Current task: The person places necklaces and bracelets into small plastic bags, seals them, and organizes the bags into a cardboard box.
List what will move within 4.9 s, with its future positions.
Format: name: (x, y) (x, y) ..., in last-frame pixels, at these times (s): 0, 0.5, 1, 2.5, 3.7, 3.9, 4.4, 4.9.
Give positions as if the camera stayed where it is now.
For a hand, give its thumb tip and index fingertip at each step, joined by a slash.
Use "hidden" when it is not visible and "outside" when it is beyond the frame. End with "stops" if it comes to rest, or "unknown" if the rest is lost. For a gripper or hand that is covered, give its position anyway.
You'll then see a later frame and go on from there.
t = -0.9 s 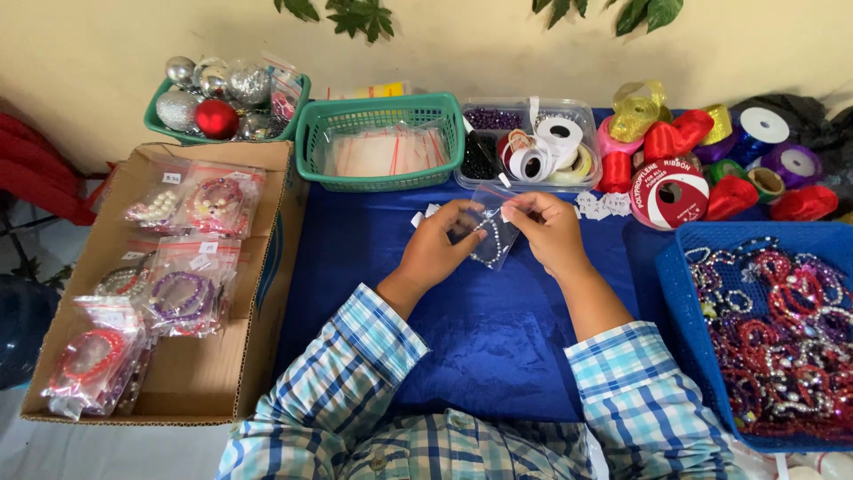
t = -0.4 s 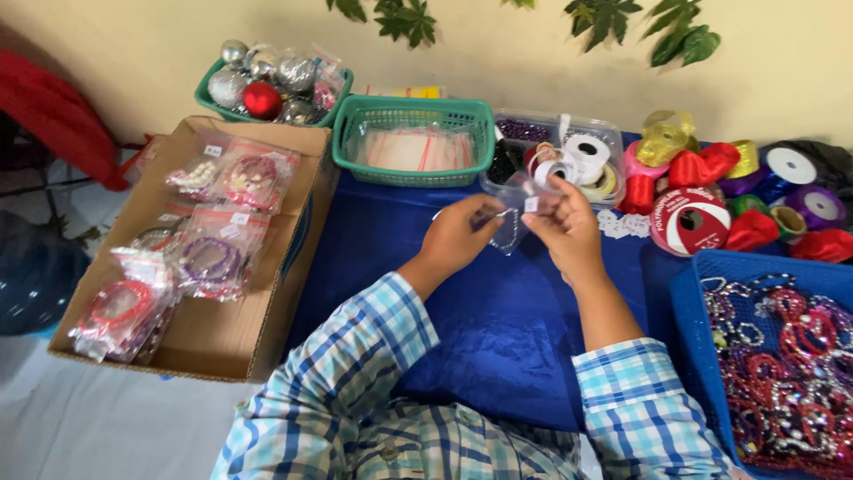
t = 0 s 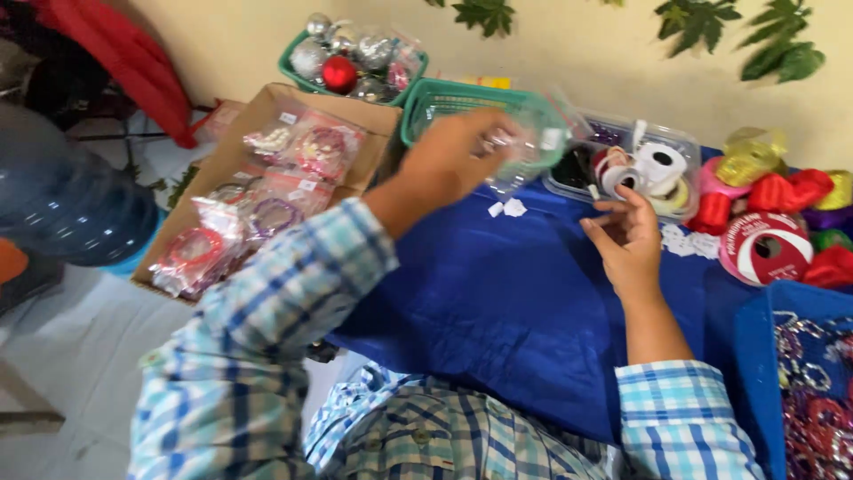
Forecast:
clear bag with silver bead bracelet: (530, 144) (280, 177) (289, 213) (278, 205) stops
empty clear zip bag: hidden hidden hidden hidden (497, 138) (530, 127) (576, 233) (539, 244)
left hand: (509, 154)/(512, 135) (268, 189)/(261, 177) (265, 217)/(272, 201) (570, 238)/(563, 234) (562, 245)/(554, 235) (573, 238)/(574, 228) (568, 226)/(575, 198) (547, 234)/(547, 219)
right hand: (585, 224)/(616, 188) (571, 233)/(589, 200) (572, 233)/(588, 202) (547, 178)/(549, 166) (494, 119)/(494, 117) (517, 105)/(521, 100) (597, 208)/(595, 202) (565, 235)/(565, 215)

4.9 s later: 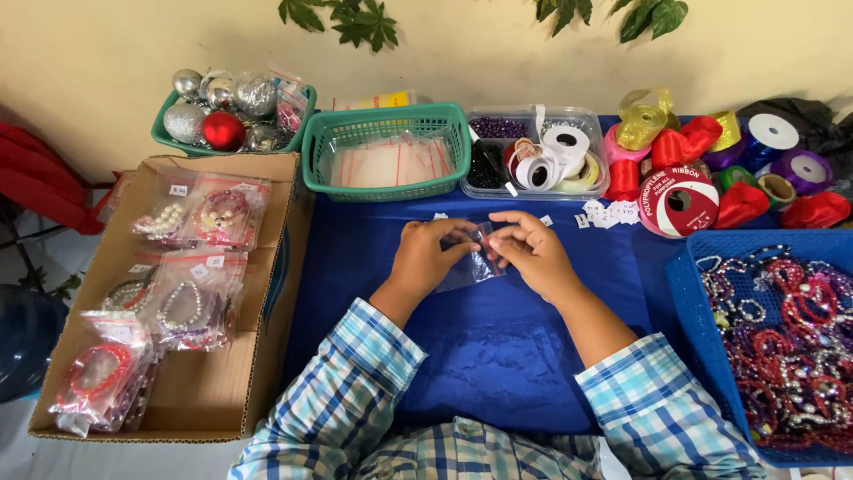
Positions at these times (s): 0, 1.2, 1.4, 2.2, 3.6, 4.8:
red bead bracelet: hidden hidden hidden hidden (766, 335) (608, 203)
right hand: (495, 241)/(491, 221) (489, 252)/(482, 239) (488, 251)/(481, 238) (496, 245)/(491, 226) (772, 342)/(767, 323) (624, 203)/(612, 182)

